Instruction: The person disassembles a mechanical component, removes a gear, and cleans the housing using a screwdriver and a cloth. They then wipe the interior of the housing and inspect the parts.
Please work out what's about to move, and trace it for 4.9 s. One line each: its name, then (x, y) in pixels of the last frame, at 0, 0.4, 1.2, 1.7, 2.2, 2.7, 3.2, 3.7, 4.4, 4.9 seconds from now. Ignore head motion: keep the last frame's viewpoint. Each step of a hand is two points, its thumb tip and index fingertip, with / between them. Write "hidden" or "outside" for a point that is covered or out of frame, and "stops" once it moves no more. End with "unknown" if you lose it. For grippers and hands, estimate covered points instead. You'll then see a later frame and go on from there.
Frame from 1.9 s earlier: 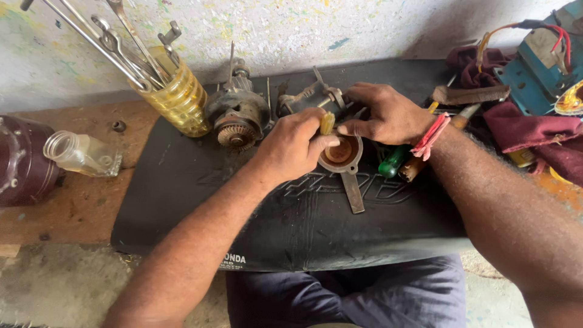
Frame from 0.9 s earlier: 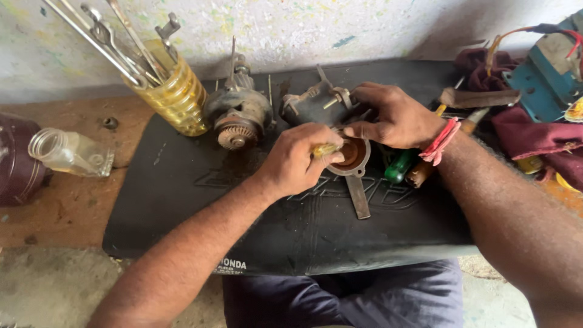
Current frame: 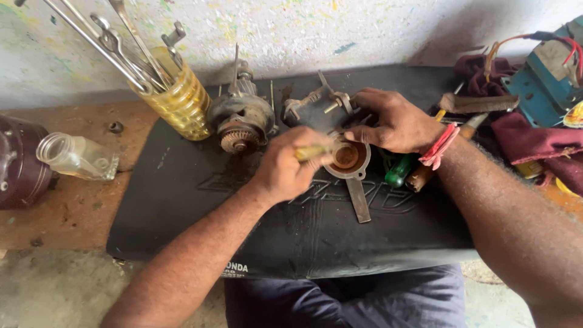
yellow-handled screwdriver: (314, 151) (326, 160) (321, 153) (330, 157) (329, 153) (336, 171) (332, 160) (332, 169) (293, 145) hidden
grey metal housing with rusty round opening: (332, 129) (332, 129) (330, 129) (332, 129) (329, 129) (327, 128) (326, 127) (328, 128) (320, 129) (320, 129)
brown abrasive cloth piece: (478, 104) (478, 104) (478, 104) (478, 104) (478, 104) (478, 104) (478, 104) (478, 104) (461, 104) (408, 125)
left hand: (332, 155)/(327, 148) (346, 160)/(338, 150) (338, 155)/(330, 145) (345, 155)/(337, 146) (345, 157)/(341, 150) (349, 174)/(344, 165) (349, 160)/(343, 156) (347, 170)/(343, 159) (307, 153)/(298, 131) (305, 144)/(301, 108)
right hand: (349, 136)/(349, 112) (352, 136)/(350, 112) (348, 137)/(344, 110) (349, 133)/(344, 110) (352, 127)/(346, 112) (351, 126)/(348, 112) (350, 127)/(345, 112) (351, 125)/(347, 112) (455, 73)/(466, 57) (468, 95)/(461, 79)

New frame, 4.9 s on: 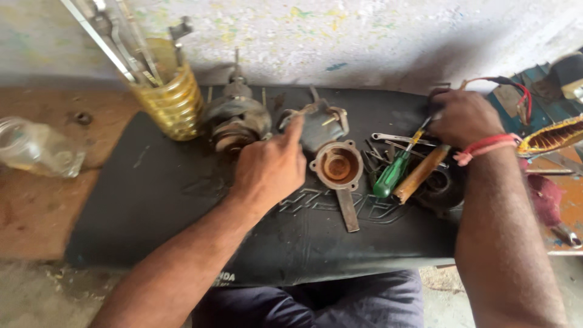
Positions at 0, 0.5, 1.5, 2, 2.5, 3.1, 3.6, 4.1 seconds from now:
grey metal housing with rusty round opening: (326, 141) (318, 139) (319, 137) (318, 137) (318, 137) (326, 144) (332, 147) (336, 129)
brown abrasive cloth piece: (396, 143) (347, 162) (332, 153) (330, 157) (346, 152) (367, 146) (360, 186) (378, 187)
left hand: (299, 152)/(300, 117) (309, 159)/(308, 141) (312, 152)/(314, 129) (313, 152)/(314, 130) (315, 152)/(315, 133) (327, 145)/(320, 117) (348, 143)/(314, 112) (344, 101)/(334, 75)
right hand: (434, 122)/(428, 109) (352, 164)/(345, 143) (340, 174)/(333, 170) (329, 176)/(330, 175) (332, 166)/(327, 167) (368, 153)/(360, 140) (357, 193)/(360, 186) (374, 191)/(377, 186)

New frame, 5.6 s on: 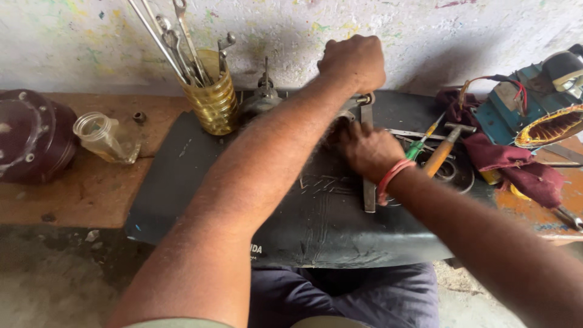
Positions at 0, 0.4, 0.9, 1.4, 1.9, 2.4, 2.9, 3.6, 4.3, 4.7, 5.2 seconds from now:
right hand: (348, 148)/(342, 129) (330, 139)/(325, 129) (335, 135)/(331, 127) (329, 137)/(328, 128) (331, 137)/(328, 130) (342, 143)/(342, 125) (347, 135)/(343, 124) (331, 141)/(333, 138) (330, 136)/(327, 132) (344, 147)/(345, 136) (345, 141)/(339, 124)

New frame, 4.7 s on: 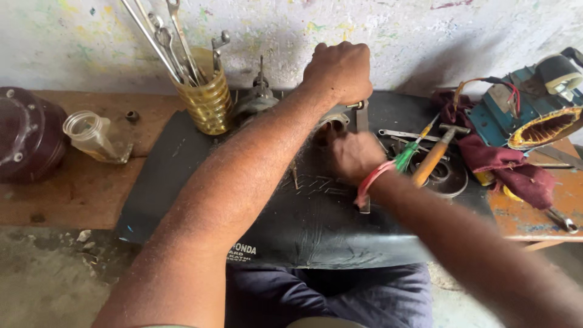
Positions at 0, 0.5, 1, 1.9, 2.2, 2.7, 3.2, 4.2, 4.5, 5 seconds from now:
right hand: (337, 148)/(338, 137) (337, 142)/(331, 126) (341, 145)/(336, 129) (326, 141)/(324, 139) (339, 145)/(337, 127) (342, 144)/(333, 126) (340, 147)/(337, 132) (325, 144)/(324, 131) (343, 140)/(339, 130) (339, 141)/(331, 125)

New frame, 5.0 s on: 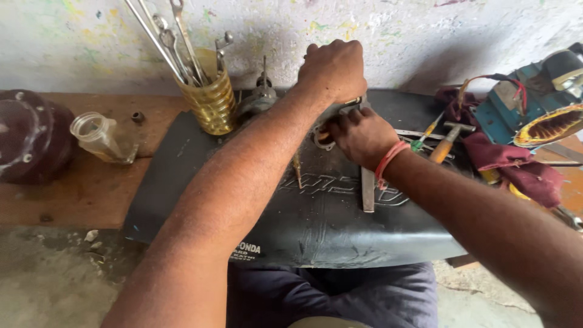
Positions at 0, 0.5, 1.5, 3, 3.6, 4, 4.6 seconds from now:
grey metal housing with rusty round opening: (332, 112) (335, 114) (359, 70) (346, 114) (351, 110) stops
brown abrasive cloth piece: (329, 128) (332, 131) (386, 173) (373, 159) (344, 135) stops
left hand: (351, 82)/(349, 69) (351, 86)/(347, 68) (348, 93)/(365, 76) (360, 94)/(356, 89) (367, 91)/(364, 84) (374, 93)/(366, 83) (371, 90)/(362, 81)
right hand: (340, 140)/(333, 124) (340, 142)/(334, 131) (385, 182)/(380, 169) (374, 168)/(368, 158) (357, 149)/(346, 135) (349, 146)/(341, 133) (350, 147)/(341, 135)

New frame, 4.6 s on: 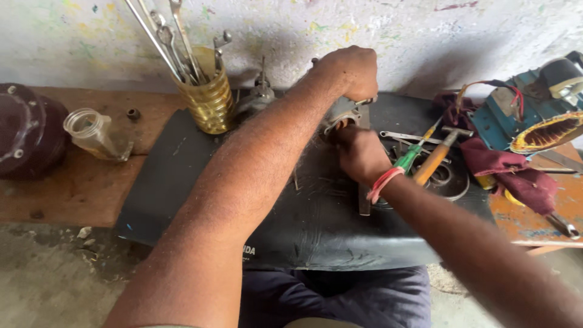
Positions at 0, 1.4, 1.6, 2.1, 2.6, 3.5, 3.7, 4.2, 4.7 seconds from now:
grey metal housing with rusty round opening: (344, 109) (334, 112) (333, 111) (344, 113) (343, 113) (337, 111) (331, 112) (336, 114) (340, 114)
left hand: (363, 92)/(354, 84) (348, 93)/(345, 89) (345, 91)/(345, 87) (353, 92)/(354, 88) (356, 95)/(355, 88) (347, 92)/(342, 86) (348, 92)/(342, 85) (353, 97)/(345, 88) (363, 100)/(349, 90)
right hand: (343, 149)/(334, 137) (330, 148)/(324, 127) (349, 148)/(331, 139) (350, 150)/(334, 139) (335, 145)/(327, 135) (334, 147)/(330, 137) (328, 145)/(325, 131) (333, 137)/(327, 137) (341, 153)/(332, 136)

